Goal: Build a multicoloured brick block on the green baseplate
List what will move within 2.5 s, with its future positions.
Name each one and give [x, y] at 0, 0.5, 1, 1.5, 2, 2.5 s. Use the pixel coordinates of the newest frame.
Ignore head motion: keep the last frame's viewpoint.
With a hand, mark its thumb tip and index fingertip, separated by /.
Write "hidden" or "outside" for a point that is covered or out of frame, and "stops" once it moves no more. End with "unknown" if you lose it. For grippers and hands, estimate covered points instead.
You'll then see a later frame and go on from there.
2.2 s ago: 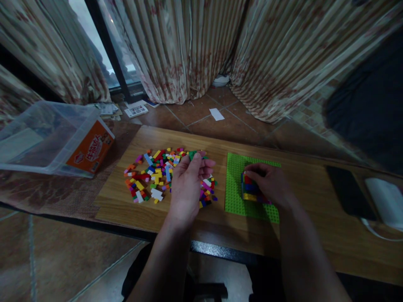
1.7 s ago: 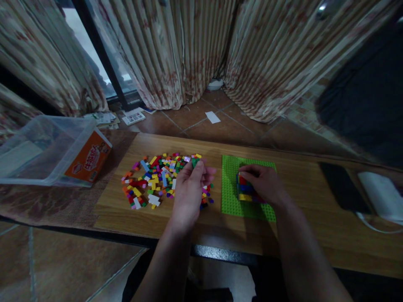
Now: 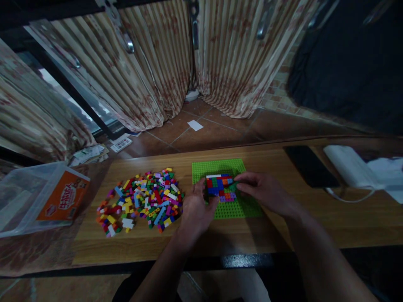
left hand: [215, 198]/[205, 179] [218, 202]/[205, 178] [217, 201]/[206, 179] [221, 206]/[225, 184] [220, 205]/[224, 185] [212, 205]/[204, 178]
right hand: [236, 186]/[233, 183] [237, 189]/[237, 186] [232, 187]/[234, 187] [230, 187]/[234, 188] [230, 187]/[233, 188] [237, 175]/[234, 180]

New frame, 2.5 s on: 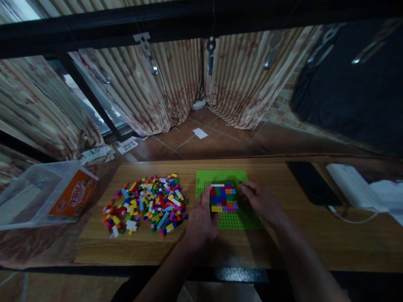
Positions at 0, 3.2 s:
right hand: [241, 187]/[237, 191] [213, 192]/[212, 182]

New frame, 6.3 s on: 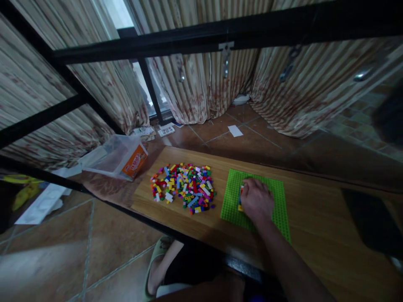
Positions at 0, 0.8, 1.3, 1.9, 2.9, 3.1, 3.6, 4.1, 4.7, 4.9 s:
small orange brick: hidden [145, 191] [147, 191] [198, 240] hidden hidden hidden [243, 239] [253, 244] [264, 239]
right hand: [246, 187]/[243, 184] [247, 186]/[245, 187] [247, 195]/[248, 191] [203, 247]/[195, 240] [210, 204]/[207, 192] [213, 206]/[209, 193] [228, 254]/[220, 239] [249, 249]/[244, 236] [253, 250]/[249, 237] [266, 245]/[261, 233]

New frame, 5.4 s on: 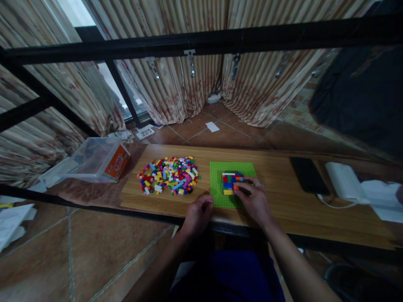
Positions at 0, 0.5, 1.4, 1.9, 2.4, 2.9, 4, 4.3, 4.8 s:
long white brick: hidden hidden hidden hidden hidden [190, 175] [187, 177] [194, 176] [233, 197]
left hand: [211, 206]/[214, 202] [211, 206]/[215, 203] [216, 207]/[216, 195] [216, 204]/[215, 191] [201, 206]/[205, 202] [191, 206]/[194, 200] [191, 205]/[192, 202] [190, 204]/[193, 200] [190, 202]/[192, 198]
right hand: [236, 188]/[234, 185] [240, 185]/[242, 177] [236, 183]/[243, 173] [243, 187]/[245, 177] [239, 185]/[239, 177] [192, 177]/[192, 175] [190, 178]/[187, 174] [195, 180]/[192, 177] [237, 203]/[235, 200]

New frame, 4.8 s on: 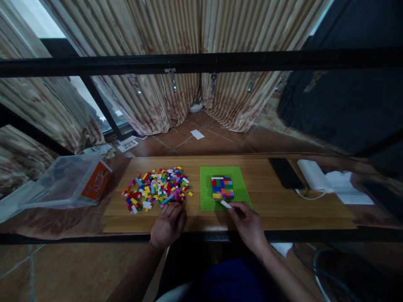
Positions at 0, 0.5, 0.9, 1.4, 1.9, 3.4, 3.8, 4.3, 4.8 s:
long white brick: [225, 204] [234, 198] [195, 209] [185, 204] stops
short white brick: hidden hidden hidden hidden [183, 184] [228, 190] [230, 190] [229, 190] [230, 193]
left hand: [183, 216]/[185, 211] [183, 216]/[185, 210] [183, 218]/[184, 216] stops
right hand: [230, 210]/[227, 207] [236, 204]/[236, 198] [201, 213]/[198, 208] [188, 193]/[186, 194] [183, 184]/[185, 184] [232, 191]/[230, 191] [229, 190]/[230, 189] [228, 189]/[230, 186] [237, 197]/[236, 194]

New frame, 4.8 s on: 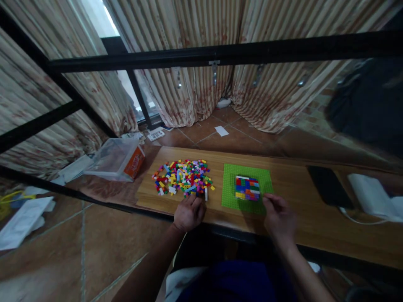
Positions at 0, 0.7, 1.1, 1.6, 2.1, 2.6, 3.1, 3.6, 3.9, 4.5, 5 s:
small purple brick: hidden hidden hidden hidden [193, 178] [195, 180] [188, 194] [184, 194] [184, 195] [184, 196] hidden
left hand: [202, 205]/[201, 207] [202, 210]/[202, 210] [204, 210]/[202, 209] [203, 210]/[202, 210] [204, 210]/[202, 209] [202, 208]/[202, 207] [191, 195]/[193, 190] [187, 193]/[188, 194] [185, 194]/[186, 194] [186, 201]/[189, 201] [183, 196]/[181, 192]
right hand: [262, 198]/[262, 196] [206, 195]/[203, 195] [182, 189]/[177, 189] [177, 186]/[175, 189] [192, 177]/[191, 178] [196, 178]/[194, 180] [193, 192]/[187, 191] [196, 183]/[192, 186] [191, 188]/[187, 188] [189, 195]/[184, 198] [193, 169]/[189, 170]

